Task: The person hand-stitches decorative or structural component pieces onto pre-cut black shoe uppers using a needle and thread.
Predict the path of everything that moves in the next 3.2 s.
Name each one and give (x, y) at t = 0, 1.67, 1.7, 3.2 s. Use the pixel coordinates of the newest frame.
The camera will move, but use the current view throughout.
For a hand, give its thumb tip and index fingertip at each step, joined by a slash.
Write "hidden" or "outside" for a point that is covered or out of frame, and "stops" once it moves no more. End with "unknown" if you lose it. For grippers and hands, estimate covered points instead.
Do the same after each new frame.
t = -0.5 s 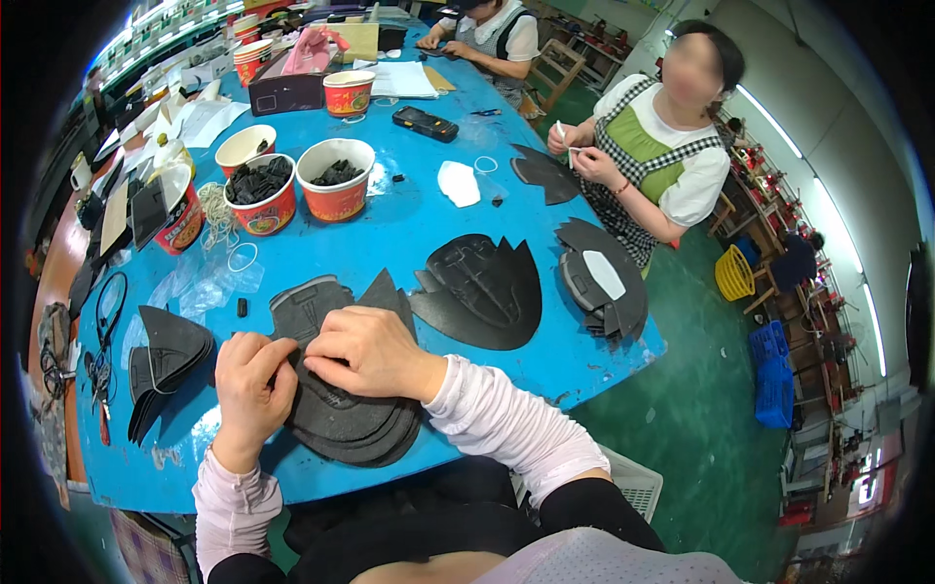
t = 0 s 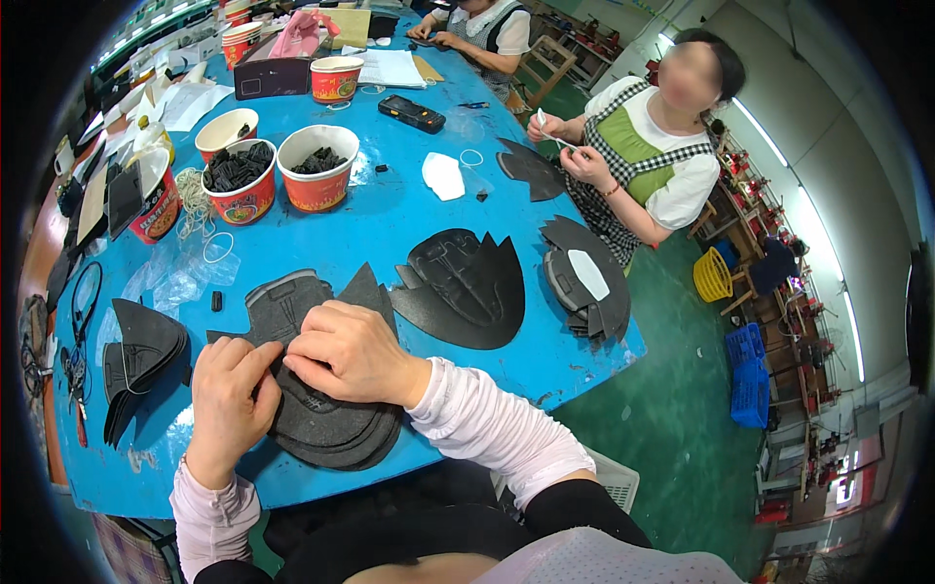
left hand: (263, 374)/(272, 355) (286, 389)/(300, 360) (286, 389)/(300, 360) (212, 315)/(217, 301)
right hand: (294, 361)/(303, 356) (356, 338)/(328, 336) (355, 338)/(327, 336) (384, 253)/(375, 245)

